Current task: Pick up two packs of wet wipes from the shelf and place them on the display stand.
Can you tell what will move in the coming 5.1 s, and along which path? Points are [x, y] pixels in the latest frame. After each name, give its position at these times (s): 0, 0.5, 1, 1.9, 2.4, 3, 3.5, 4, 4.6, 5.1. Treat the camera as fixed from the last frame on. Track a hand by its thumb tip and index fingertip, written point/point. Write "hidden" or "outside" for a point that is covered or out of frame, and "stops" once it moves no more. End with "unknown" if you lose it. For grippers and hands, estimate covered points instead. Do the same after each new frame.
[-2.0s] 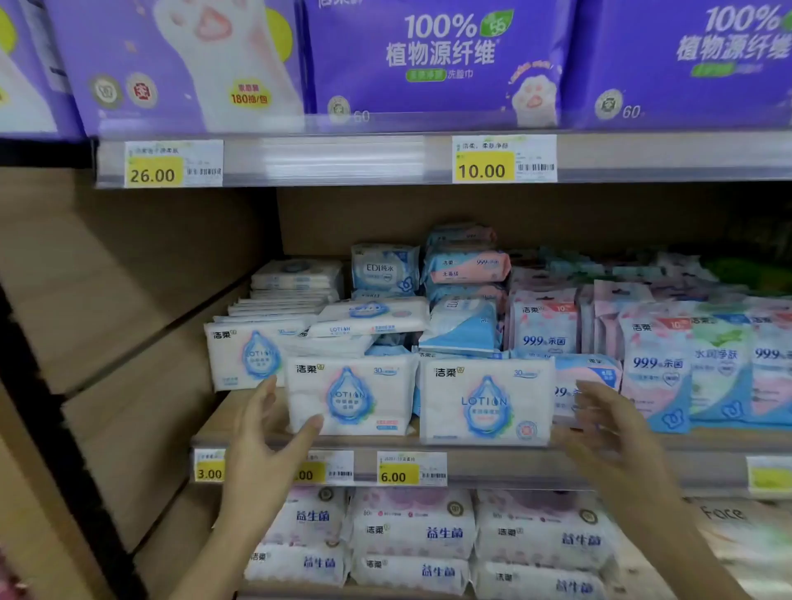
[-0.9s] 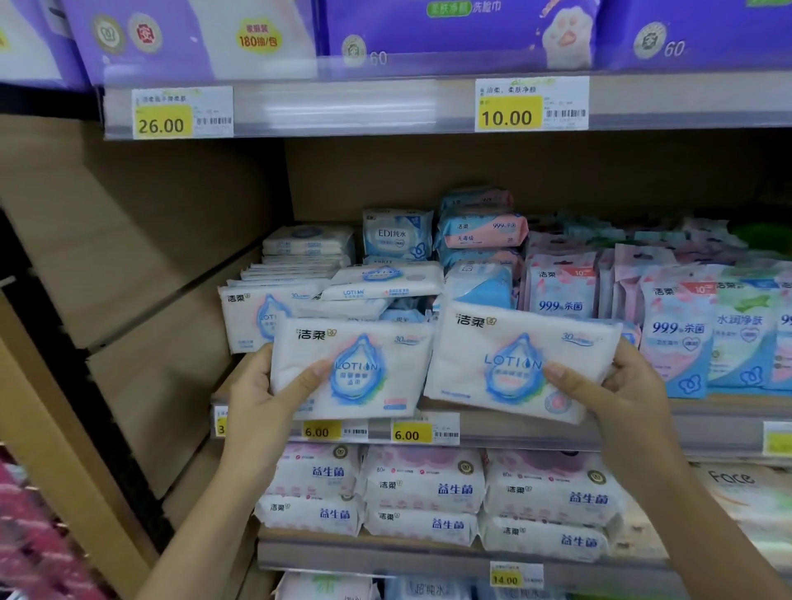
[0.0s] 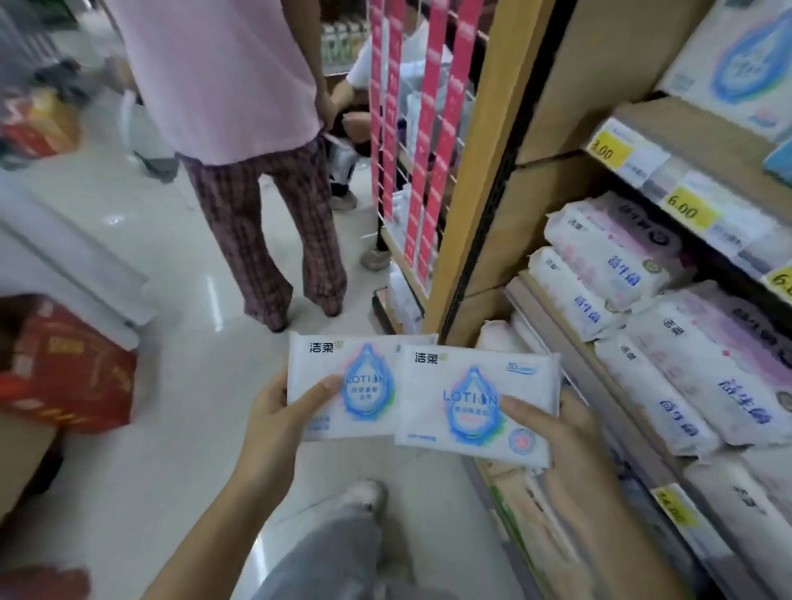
white Lotion wipes pack: [351, 386] outside outside outside hidden outside hidden hidden hidden hidden
white Lotion wipes pack: [476, 405] [149, 516] outside outside outside outside outside outside stops
left hand: [338, 381]/[338, 366] outside outside unknown
right hand: [501, 405]/[497, 376] [120, 529]/[152, 468] outside outside outside outside outside outside outside outside

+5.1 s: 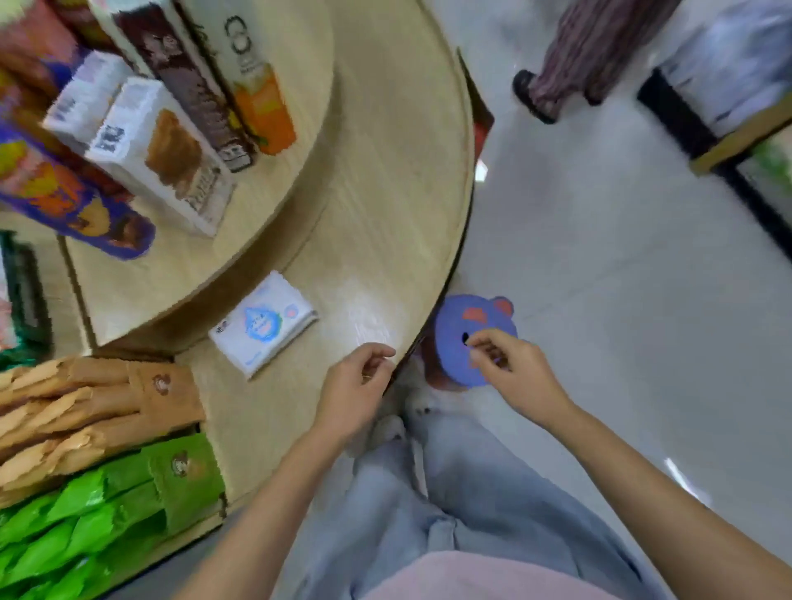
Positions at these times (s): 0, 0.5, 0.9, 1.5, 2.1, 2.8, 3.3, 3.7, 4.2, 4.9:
left hand: [396, 361]/[405, 356] [730, 330]/[745, 329] outside outside outside outside outside outside outside outside
right hand: [482, 362]/[474, 356] [756, 521]/[770, 509] outside outside outside outside outside outside outside outside

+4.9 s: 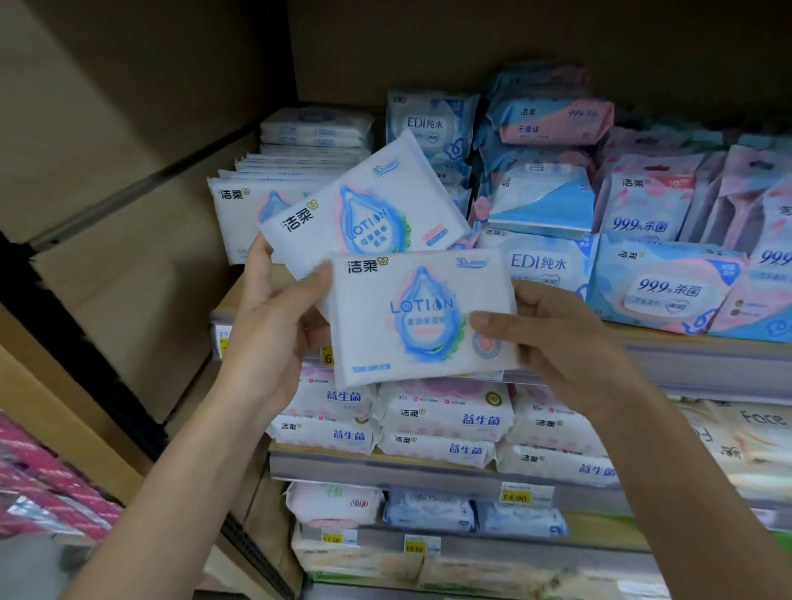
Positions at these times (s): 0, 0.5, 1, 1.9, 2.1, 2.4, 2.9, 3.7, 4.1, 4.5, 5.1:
white Lotion wipes pack: [364, 216] [264, 442] hidden hidden hidden hidden hidden hidden hidden hidden hidden
white Lotion wipes pack: [423, 315] [425, 452] outside hidden hidden hidden hidden hidden hidden hidden hidden
left hand: [333, 271]/[306, 220] [203, 509]/[191, 453] unknown
right hand: [478, 328]/[463, 295] [472, 466]/[441, 416] outside unknown

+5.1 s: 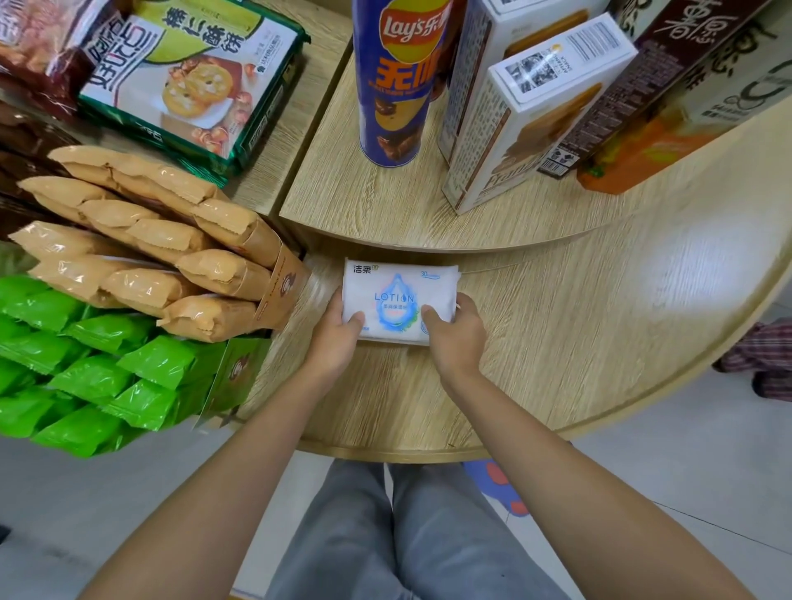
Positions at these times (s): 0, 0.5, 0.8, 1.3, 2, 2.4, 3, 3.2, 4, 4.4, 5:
left hand: [360, 312]/[356, 284] [337, 325]/[346, 310] [427, 453]/[438, 440] outside outside outside outside outside unknown
right hand: [429, 305]/[446, 296] [485, 343]/[482, 332] [523, 499]/[515, 485] outside outside outside outside outside unknown

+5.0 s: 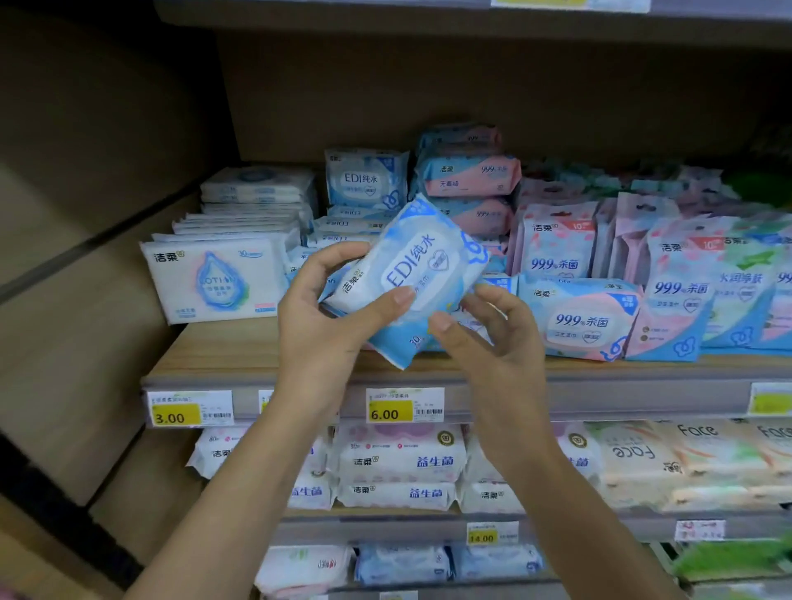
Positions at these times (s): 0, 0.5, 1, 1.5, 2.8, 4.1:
blue EDI wipes pack: [406, 280] [369, 326] [321, 316] [324, 317] outside hidden
blue EDI wipes pack: [493, 297] [493, 297] [458, 314] [462, 328] outside hidden
left hand: [410, 301]/[371, 257] [364, 335]/[333, 298] [300, 322]/[291, 291] [298, 321]/[297, 295] outside unknown
right hand: [428, 330]/[464, 290] [410, 356]/[422, 322] [457, 344]/[496, 281] [468, 357]/[500, 295] outside unknown

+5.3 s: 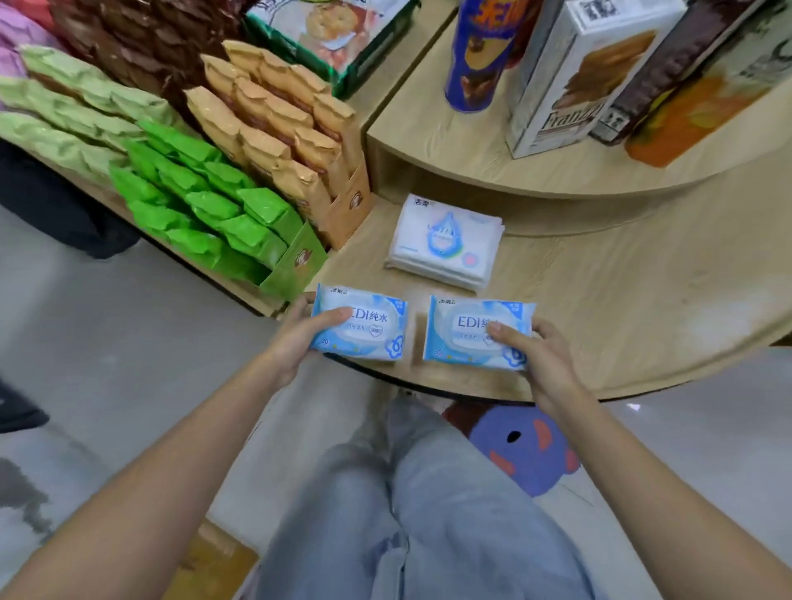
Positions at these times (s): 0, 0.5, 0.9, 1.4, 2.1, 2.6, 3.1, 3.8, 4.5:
blue EDI wipes pack: [360, 323] [380, 298] [404, 306] hidden hidden [429, 344] hidden hidden hidden
blue EDI wipes pack: [479, 333] [463, 326] [476, 321] [441, 309] [432, 294] [432, 294] hidden hidden hidden
left hand: [352, 314]/[335, 302] [373, 292]/[365, 283] [396, 287]/[398, 295] [423, 301]/[410, 302] [375, 277]/[380, 289] [449, 461]/[451, 464] outside outside outside
right hand: [486, 329]/[499, 322] [470, 321]/[487, 321] [490, 318]/[499, 316] [457, 307]/[462, 303] [490, 311]/[485, 315] [480, 595]/[482, 576] outside outside outside

